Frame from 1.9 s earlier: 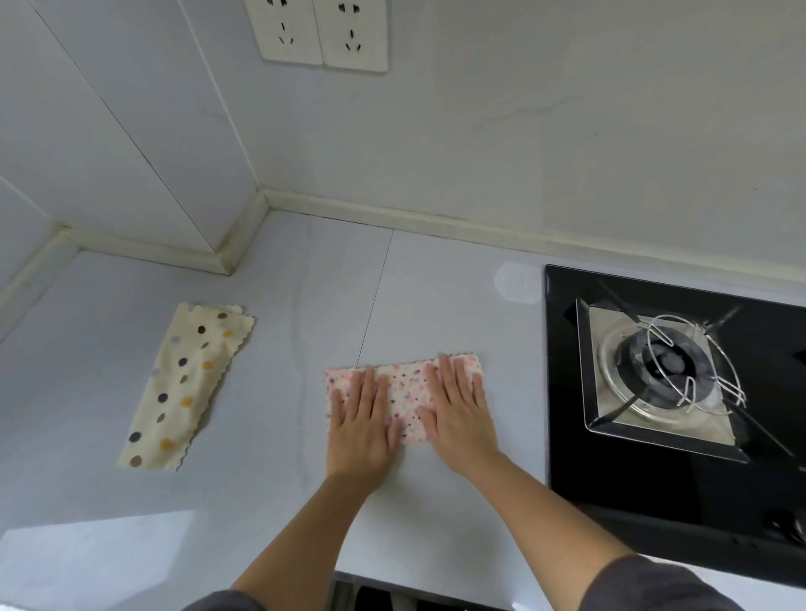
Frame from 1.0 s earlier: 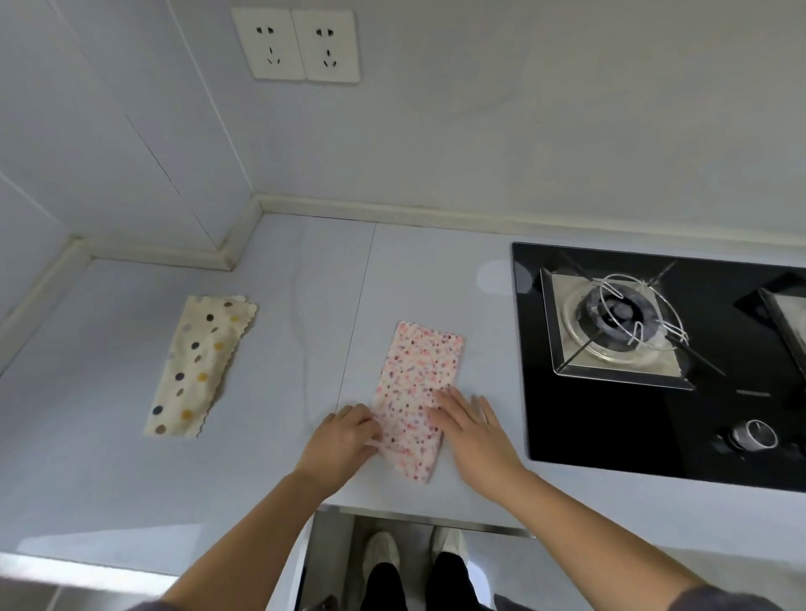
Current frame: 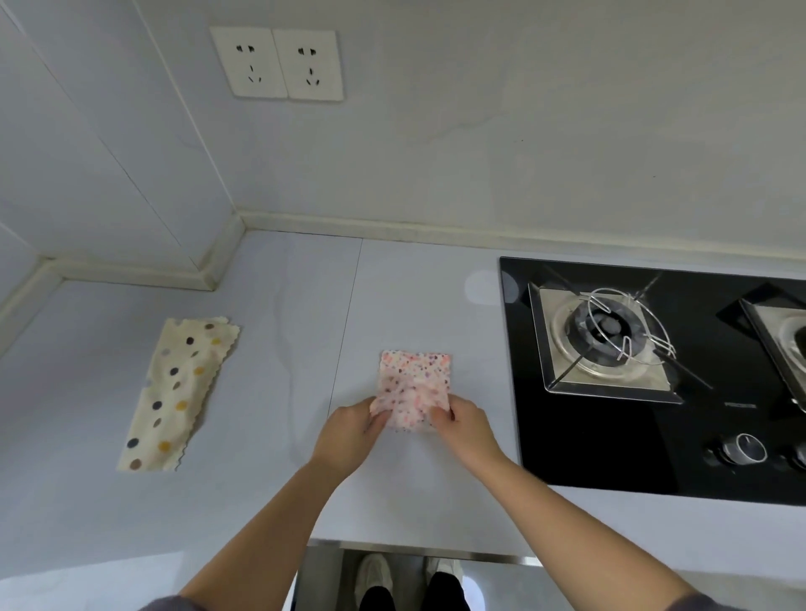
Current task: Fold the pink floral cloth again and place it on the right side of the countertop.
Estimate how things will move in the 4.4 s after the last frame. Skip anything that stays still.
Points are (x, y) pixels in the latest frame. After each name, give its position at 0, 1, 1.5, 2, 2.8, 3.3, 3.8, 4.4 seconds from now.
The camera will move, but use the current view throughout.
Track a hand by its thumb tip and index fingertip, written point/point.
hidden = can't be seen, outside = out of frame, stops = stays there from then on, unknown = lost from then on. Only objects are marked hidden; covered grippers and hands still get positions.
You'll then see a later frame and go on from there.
pink floral cloth: (414, 389) (417, 385) (425, 383) (427, 382) (527, 416) outside outside outside
left hand: (386, 409)/(377, 423) (388, 365)/(374, 361) (408, 399)/(392, 377) (403, 433)/(414, 424) (510, 418)/(511, 408) outside outside outside
right hand: (436, 408)/(433, 423) (452, 381)/(445, 392) (456, 402)/(448, 363) (478, 452)/(456, 409) (544, 418)/(543, 418) outside outside outside

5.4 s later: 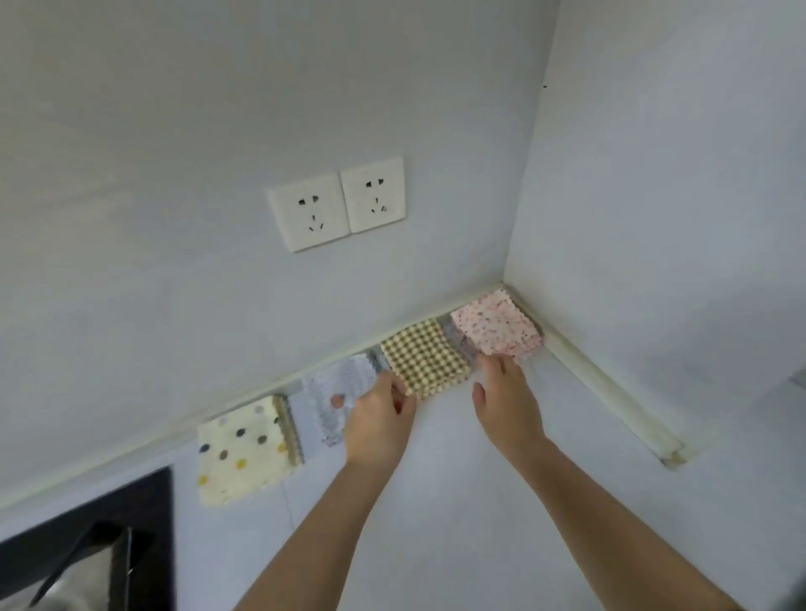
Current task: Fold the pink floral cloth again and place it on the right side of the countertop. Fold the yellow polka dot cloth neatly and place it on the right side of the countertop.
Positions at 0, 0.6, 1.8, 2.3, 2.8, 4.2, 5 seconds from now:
right hand: (480, 385)/(480, 363) outside unknown

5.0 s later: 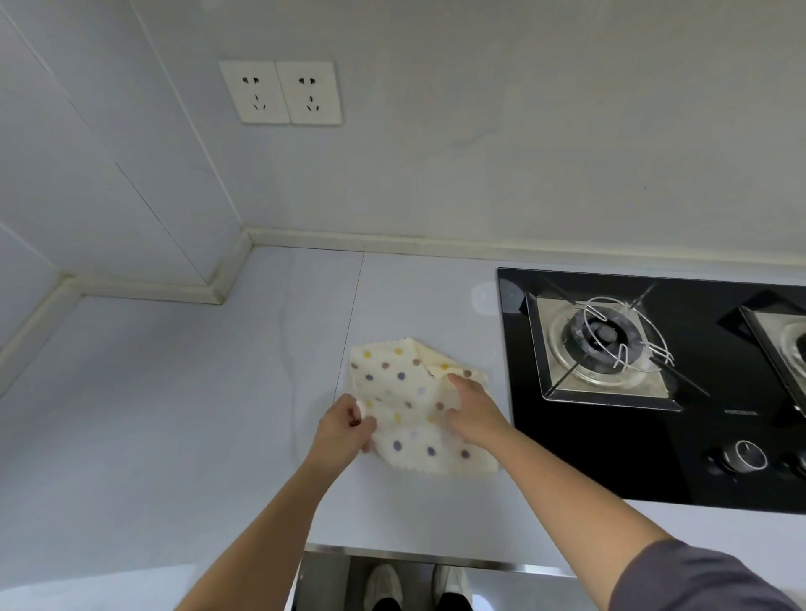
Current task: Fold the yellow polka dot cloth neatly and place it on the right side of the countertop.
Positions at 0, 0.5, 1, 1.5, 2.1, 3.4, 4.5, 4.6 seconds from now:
yellow polka dot cloth: (416, 406) (411, 406) (412, 399) (412, 402) (417, 395) (411, 386) (417, 415) (419, 413)
left hand: (369, 422)/(356, 424) (359, 441)/(357, 438) (338, 479)/(360, 453) (337, 450)/(337, 447) (351, 373)/(350, 383) (402, 399)/(387, 371) (363, 468)/(379, 426) (373, 455)/(391, 433)
right hand: (449, 406)/(449, 370) (458, 408)/(447, 384) (462, 450)/(446, 427) (480, 447)/(477, 446) (482, 371)/(477, 371) (423, 397)/(429, 363) (432, 458)/(420, 429) (435, 450)/(422, 426)

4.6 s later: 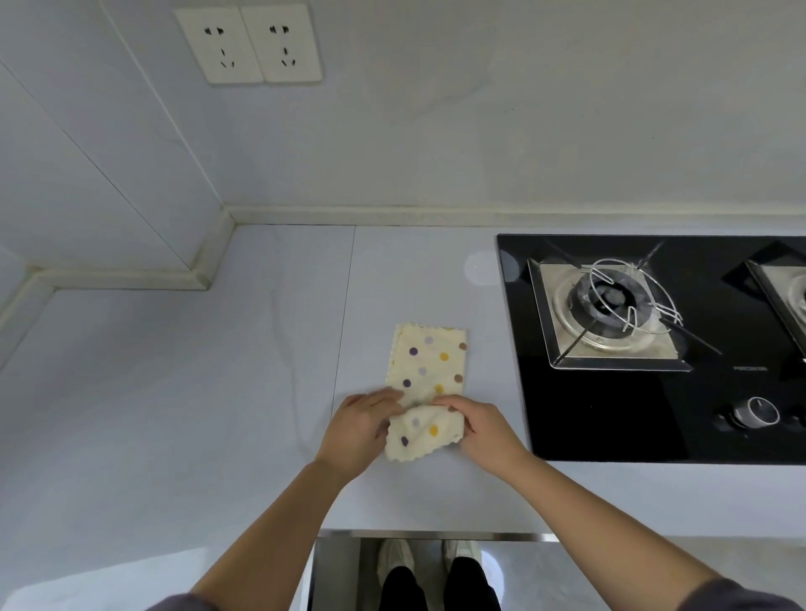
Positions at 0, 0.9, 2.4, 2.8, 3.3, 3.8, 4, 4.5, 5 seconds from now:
yellow polka dot cloth: (426, 391) (422, 366) (578, 399) outside outside outside outside outside outside
left hand: (380, 437)/(398, 412) (382, 366)/(377, 359) (522, 348)/(525, 358) outside outside outside outside outside outside
right hand: (445, 427)/(430, 404) (462, 352)/(460, 357) (596, 376)/(598, 392) outside outside outside outside outside outside

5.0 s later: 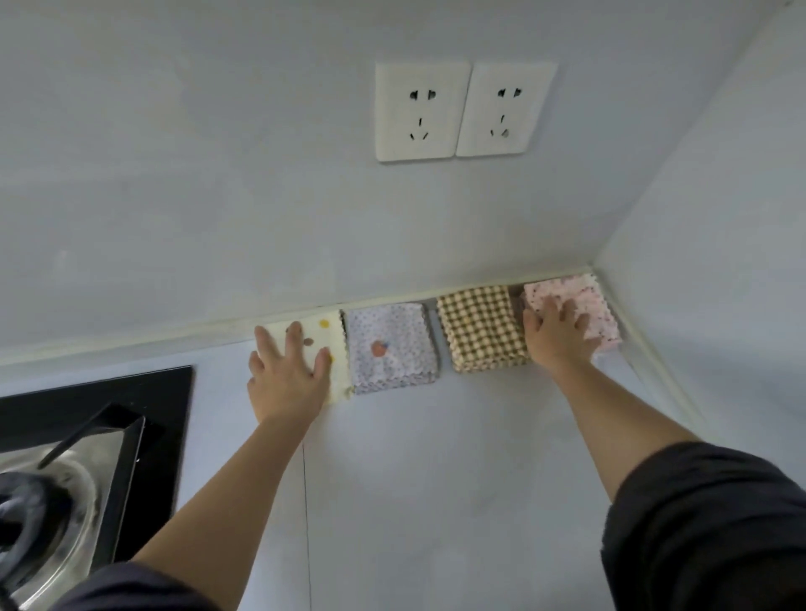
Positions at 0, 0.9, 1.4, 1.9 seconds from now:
yellow polka dot cloth: (302, 357) (333, 352) stops
left hand: (321, 352)/(296, 329) (429, 377)/(425, 328) (453, 379)/(446, 335) (406, 368)/(385, 327)
right hand: (528, 311)/(550, 299) (500, 350)/(500, 312) (468, 353)/(457, 314) (517, 311)/(526, 287)

